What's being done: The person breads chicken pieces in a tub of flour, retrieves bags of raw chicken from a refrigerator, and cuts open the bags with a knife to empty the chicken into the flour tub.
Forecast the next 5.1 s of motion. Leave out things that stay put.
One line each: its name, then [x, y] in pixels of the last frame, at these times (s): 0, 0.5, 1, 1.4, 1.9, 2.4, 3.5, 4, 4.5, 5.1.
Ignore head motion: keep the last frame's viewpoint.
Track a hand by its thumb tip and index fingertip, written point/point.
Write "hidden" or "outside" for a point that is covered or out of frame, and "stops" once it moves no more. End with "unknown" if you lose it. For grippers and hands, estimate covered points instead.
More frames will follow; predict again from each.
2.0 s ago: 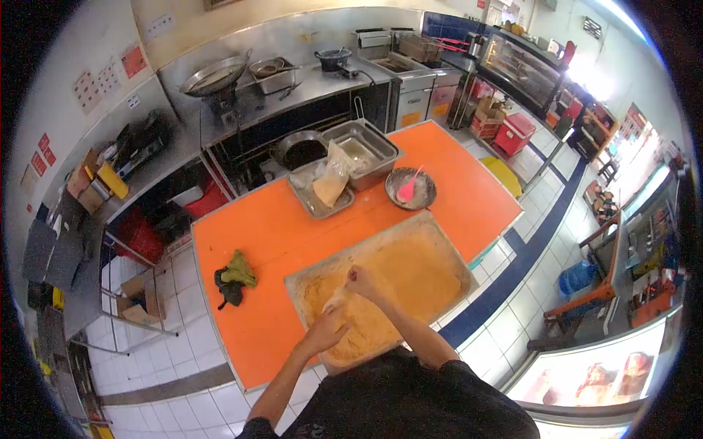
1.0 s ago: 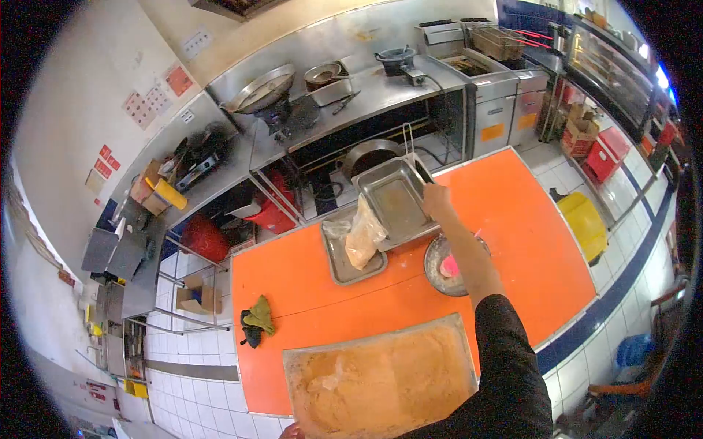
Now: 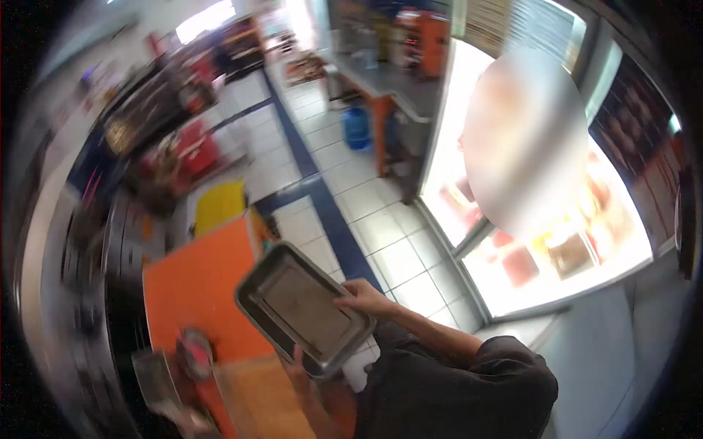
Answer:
empty rectangular steel tray: [304, 309] [488, 193] [505, 227] [490, 226] [486, 204] [458, 214] [456, 200] [460, 198] [472, 183] [466, 180]
glass fridge door with paper notices: [467, 143] [467, 143] [503, 112] [493, 122] [363, 126] stops
clear bag of raw chicken: hidden [509, 145] [509, 145] [509, 145] [509, 145] [509, 145] [507, 140] [508, 143] [507, 139] [473, 201]
left hand: [295, 349]/[281, 337] [441, 212]/[431, 190] [544, 133]/[540, 132] [529, 134]/[521, 138] [355, 192]/[357, 198] [493, 161]/[496, 154] [511, 167]/[515, 159] [519, 171]/[512, 152] [500, 164]/[503, 147] [515, 164]/[514, 159]
right hand: [337, 302]/[333, 297] [488, 225]/[487, 220] [506, 269]/[501, 264] [488, 269]/[485, 262] [485, 244]/[479, 244] [452, 242]/[450, 248] [447, 224]/[448, 230] [452, 218]/[453, 228] [463, 209]/[463, 212] [463, 204]/[462, 206]

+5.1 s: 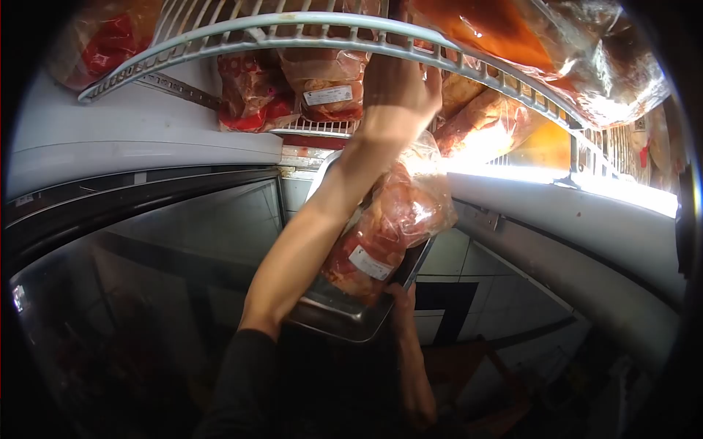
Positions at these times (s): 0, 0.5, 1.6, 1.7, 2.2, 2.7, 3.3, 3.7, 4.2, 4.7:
empty rectangular steel tray: [357, 280] [373, 296] [330, 383] [332, 390] [360, 382] [364, 351] [365, 357] [408, 387] outside outside
clear bag of raw chicken: [390, 225] [395, 243] outside outside outside [409, 346] [412, 341] [444, 372] outside outside
left hand: [446, 73]/[427, 49] [433, 51]/[418, 48] outside outside outside [323, 322]/[328, 300] [320, 303]/[327, 287] [342, 434]/[351, 413] outside outside
right hand: [389, 287]/[385, 278] [398, 309]/[395, 296] [355, 398]/[344, 379] [354, 404]/[343, 384] [404, 406]/[395, 385] [425, 391]/[421, 364] [435, 379]/[431, 355] [419, 403]/[410, 381] outside outside

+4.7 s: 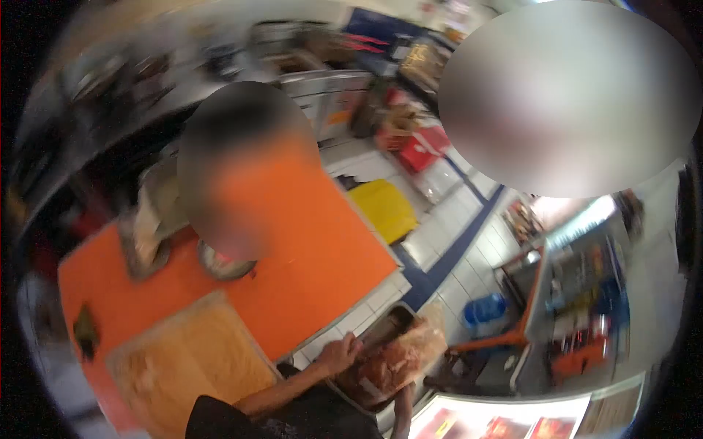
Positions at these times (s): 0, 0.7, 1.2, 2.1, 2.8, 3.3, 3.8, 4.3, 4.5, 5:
large tub of orange flour: [187, 368] [187, 368] [192, 386] [311, 267] [329, 167] [268, 162] [260, 155] stops
empty rectangular steel tray: [379, 360] [323, 296] [323, 296] [323, 296] [323, 296] [323, 296] [319, 290] [322, 271] stops
clear bag of raw chicken: [395, 360] [323, 286] [323, 286] [323, 286] [323, 286] [323, 286] [322, 282] [326, 265] stops
round metal bowl with pink scoop: [226, 258] [226, 258] [226, 258] [226, 258] [226, 258] [226, 258] [226, 258] [226, 258] [227, 251] [202, 268]
left hand: [360, 344]/[353, 342] [305, 346]/[298, 341] [137, 431]/[134, 437] [188, 330]/[206, 334] [274, 175]/[267, 173] [293, 345]/[289, 343] [304, 328]/[302, 334] [226, 289]/[220, 293] [219, 278]/[216, 285] [218, 307]/[224, 311]
right hand: [398, 368]/[395, 364] [366, 282]/[364, 277] [254, 365]/[268, 365] [419, 232]/[419, 234] [388, 163]/[388, 168] [331, 136]/[328, 143] [365, 223]/[363, 228] [391, 254]/[389, 256] [385, 270]/[384, 273] [394, 323]/[391, 326]

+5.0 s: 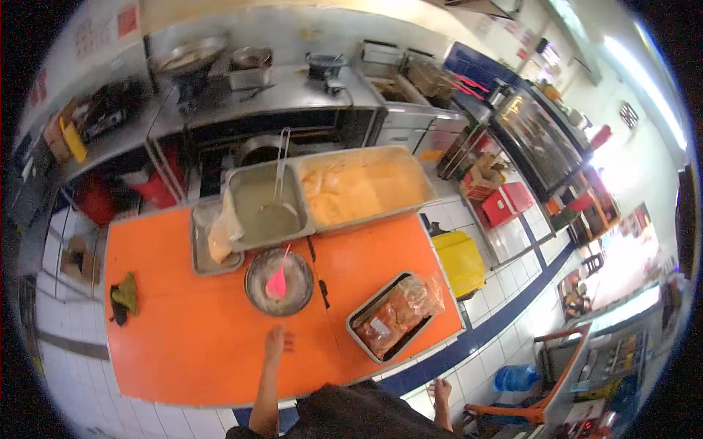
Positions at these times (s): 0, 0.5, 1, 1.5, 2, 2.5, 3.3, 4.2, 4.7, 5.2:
left hand: [286, 324]/[289, 327] [423, 362]/[423, 358] [363, 396]/[357, 395] [498, 302]/[493, 302] [497, 271]/[494, 276] [476, 258]/[476, 261] [428, 152]/[426, 156] unknown
right hand: [437, 377]/[434, 379] [430, 424]/[426, 427] [483, 408]/[479, 408] [494, 406]/[489, 407] [517, 339]/[514, 341] [529, 224]/[527, 227] [459, 165]/[459, 168] unknown

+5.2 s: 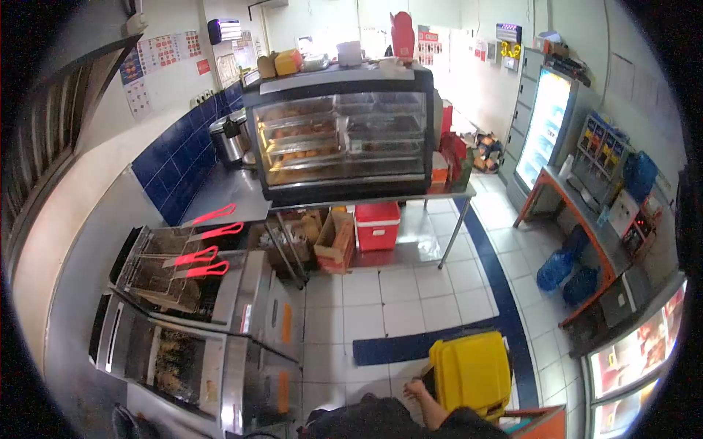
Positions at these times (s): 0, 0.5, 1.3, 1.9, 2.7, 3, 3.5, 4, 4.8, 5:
clear bag of raw chicken: [606, 406] [606, 406] [606, 406] [606, 406] outside outside outside outside outside outside
long dark knife: hidden [339, 323] [482, 233] [547, 269] [604, 390] [597, 394] hidden hidden hidden hidden
left hand: [240, 427]/[237, 426] [333, 338]/[328, 345] [472, 236]/[468, 239] [542, 267]/[536, 265] [610, 373]/[608, 368] [603, 387]/[604, 377] unknown
right hand: [407, 383]/[406, 385] [447, 358]/[445, 362] [499, 346]/[495, 349] [533, 352]/[529, 352] outside outside outside outside unknown

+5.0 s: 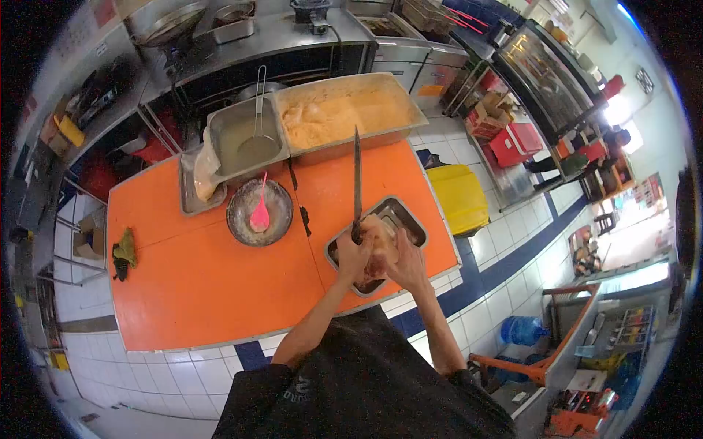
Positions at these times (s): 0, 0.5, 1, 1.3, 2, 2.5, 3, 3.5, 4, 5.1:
clear bag of raw chicken: [378, 246] [370, 254] [365, 250] [366, 244] [366, 243] [355, 249] [356, 250] [346, 256] [357, 268] [376, 243]
long dark knife: [357, 184] [337, 227] [332, 286] [351, 273] [350, 256] [332, 248] [329, 250] [322, 198] [348, 235] hidden
left hand: [373, 231]/[367, 232] [322, 263]/[319, 270] [314, 317]/[303, 311] [339, 298]/[326, 293] [340, 276]/[328, 263] [331, 264]/[315, 259] [324, 262]/[307, 263] [300, 235]/[285, 241] [325, 238]/[311, 245] [328, 273]/[318, 254]
right hand: [382, 248]/[393, 238] [396, 242]/[398, 246] [383, 241]/[384, 246] [386, 237]/[385, 234] [392, 232]/[389, 235] [373, 241]/[371, 236] [374, 242]/[375, 236] [353, 261]/[359, 256] [389, 269]/[383, 266] [423, 229]/[426, 233]

